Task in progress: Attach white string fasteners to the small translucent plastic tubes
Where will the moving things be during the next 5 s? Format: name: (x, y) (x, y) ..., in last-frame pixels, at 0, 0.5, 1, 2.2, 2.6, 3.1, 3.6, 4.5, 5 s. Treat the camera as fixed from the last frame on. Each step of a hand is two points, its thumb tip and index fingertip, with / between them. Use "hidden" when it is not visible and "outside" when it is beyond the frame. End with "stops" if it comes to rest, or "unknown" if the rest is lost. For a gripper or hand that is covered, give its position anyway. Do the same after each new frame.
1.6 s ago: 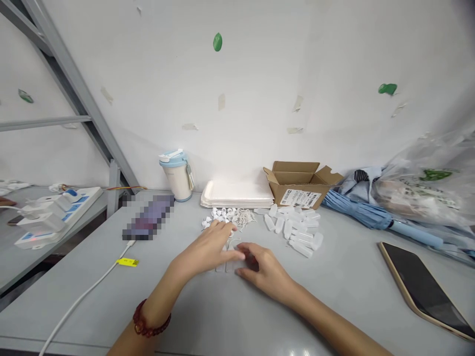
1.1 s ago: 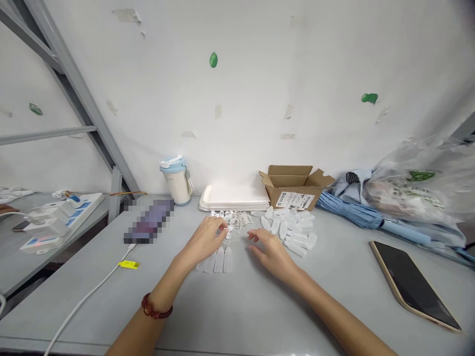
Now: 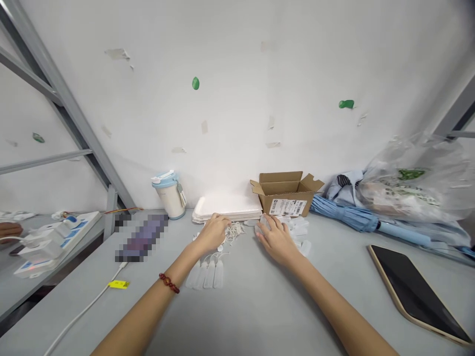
translucent plastic tube: (259, 230) (259, 231) (259, 232) (250, 239) (250, 237) (239, 251) (229, 271) (227, 273) (225, 275)
white string fastener: hidden hidden hidden (247, 227) (247, 221) (239, 238) (232, 255) hidden hidden
left hand: (221, 230)/(234, 226) (222, 228)/(232, 229) (219, 221)/(231, 213) (249, 265)/(249, 226) (242, 255)/(252, 236) (240, 263)/(246, 241) (226, 288)/(236, 259) (221, 291)/(232, 262) (223, 290)/(232, 260)
right hand: (260, 233)/(258, 226) (260, 232)/(261, 226) (261, 231)/(256, 225) (248, 242)/(245, 229) (251, 233)/(248, 230) (241, 244)/(233, 243) (238, 271)/(235, 270) (235, 287)/(233, 269) (235, 287)/(231, 271)

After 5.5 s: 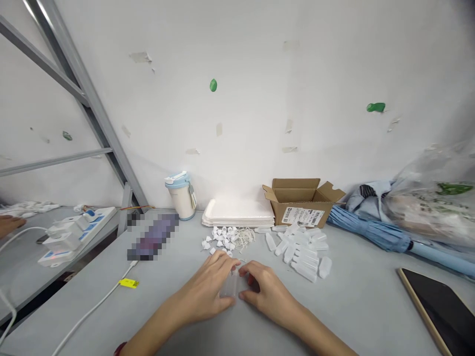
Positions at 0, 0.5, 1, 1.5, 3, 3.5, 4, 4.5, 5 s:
translucent plastic tube: (270, 241) (270, 241) (268, 240) (255, 247) (252, 253) (250, 256) (250, 259) (252, 267) (248, 274)
white string fastener: hidden hidden (231, 228) (240, 236) (242, 242) (247, 244) (249, 249) hidden hidden
left hand: (232, 300)/(243, 272) (234, 242)/(235, 241) (229, 229)/(233, 231) (239, 237)/(237, 237) (247, 250)/(249, 251) (249, 249)/(250, 255) (249, 257)/(250, 261) (255, 276)/(264, 253) (247, 288)/(256, 261)
right hand: (246, 296)/(239, 280) (270, 252)/(262, 246) (277, 250)/(266, 248) (260, 250)/(261, 246) (254, 262)/(250, 242) (252, 265)/(248, 250) (252, 266)/(250, 255) (253, 254)/(245, 252) (255, 265)/(249, 256)

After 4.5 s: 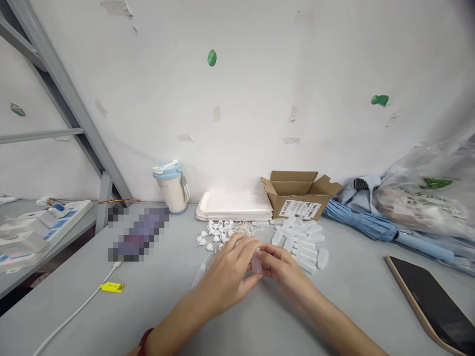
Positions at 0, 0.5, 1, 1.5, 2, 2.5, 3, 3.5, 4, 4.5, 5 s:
translucent plastic tube: (256, 263) (250, 271) (247, 274) (249, 279) (248, 281) (246, 283) stops
left hand: (258, 272)/(267, 248) (250, 284)/(258, 256) (248, 290)/(254, 262) (241, 305)/(244, 270) (240, 305)/(243, 272) (243, 311)/(242, 273) (244, 310)/(243, 271) (245, 305)/(243, 270) (238, 306)/(240, 264) (225, 275)/(226, 247) (215, 307)/(206, 242)
right hand: (257, 250)/(247, 248) (256, 260)/(250, 251) (257, 273)/(249, 261) (252, 299)/(247, 266) (251, 299)/(250, 273) (248, 304)/(250, 275) (245, 304)/(245, 270) (244, 302)/(243, 266) (244, 306)/(243, 262) (250, 295)/(249, 254) (224, 320)/(233, 257)

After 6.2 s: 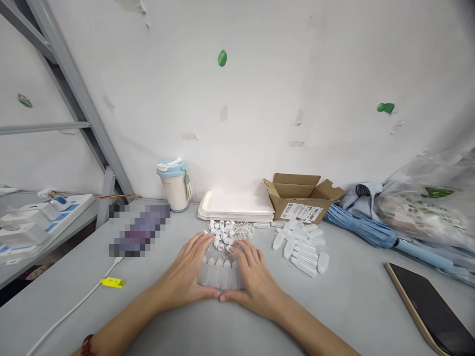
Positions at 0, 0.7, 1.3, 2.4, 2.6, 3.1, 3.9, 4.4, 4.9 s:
translucent plastic tube: (278, 240) (277, 241) (273, 240) (268, 240) (267, 241) (267, 245) (251, 219) (258, 217) (261, 213)
left hand: (219, 294)/(215, 237) (238, 233)/(248, 235) (233, 232)/(251, 221) (235, 227)/(244, 205) (235, 233)/(245, 214) (233, 233)/(246, 217) (234, 233)/(242, 210) (228, 231)/(233, 206) (229, 230)/(235, 208)
right hand: (218, 304)/(227, 250) (284, 237)/(273, 231) (286, 247)/(269, 244) (269, 244)/(265, 239) (269, 245)/(264, 240) (267, 248)/(264, 244) (244, 218)/(243, 224) (252, 216)/(249, 221) (261, 217)/(256, 212)

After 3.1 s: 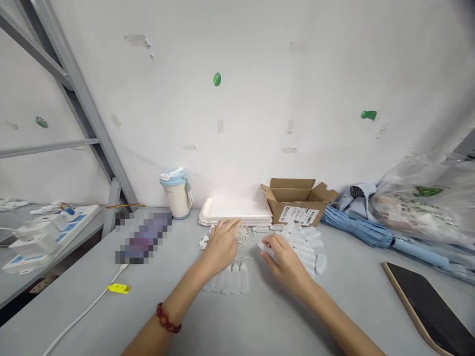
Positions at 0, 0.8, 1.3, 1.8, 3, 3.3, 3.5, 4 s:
translucent plastic tube: (265, 248) (249, 223) (256, 221) (259, 217) (260, 251) (264, 254) (264, 257) (263, 260)
white string fastener: hidden (239, 220) (237, 219) (234, 221) (254, 239) (259, 237) (261, 240) (262, 243)
left hand: (232, 238)/(245, 222) (233, 237)/(240, 215) (227, 236)/(231, 211) (228, 235)/(233, 213) (250, 252)/(261, 243) (252, 258)/(265, 247) (252, 258)/(267, 252) (260, 268)/(269, 246)
right hand: (265, 251)/(262, 248) (242, 223)/(242, 229) (250, 220)/(247, 226) (259, 222)/(254, 217) (257, 254)/(255, 247) (261, 248)/(260, 245) (263, 247)/(259, 248) (261, 246)/(257, 250)

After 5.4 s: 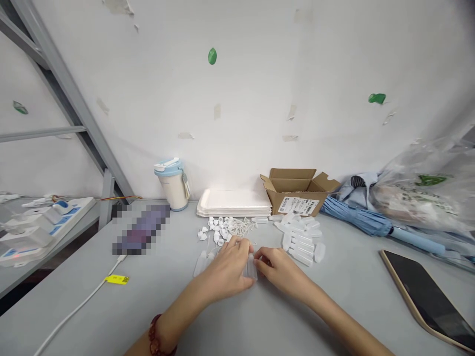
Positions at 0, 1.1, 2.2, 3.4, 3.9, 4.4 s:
translucent plastic tube: (286, 240) hidden (262, 229) (259, 243) (258, 248) (260, 252)
white string fastener: hidden hidden (247, 225) (255, 226) (258, 226) (259, 237)
left hand: (248, 277)/(253, 258) (246, 240)/(247, 240) (243, 226)/(244, 233) (250, 248)/(262, 235) (250, 246)/(260, 237) (259, 261)/(267, 241)
right hand: (259, 260)/(256, 268) (267, 235)/(263, 232) (268, 232)/(261, 228) (261, 249)/(255, 232) (258, 248)/(252, 237) (261, 251)/(253, 244)

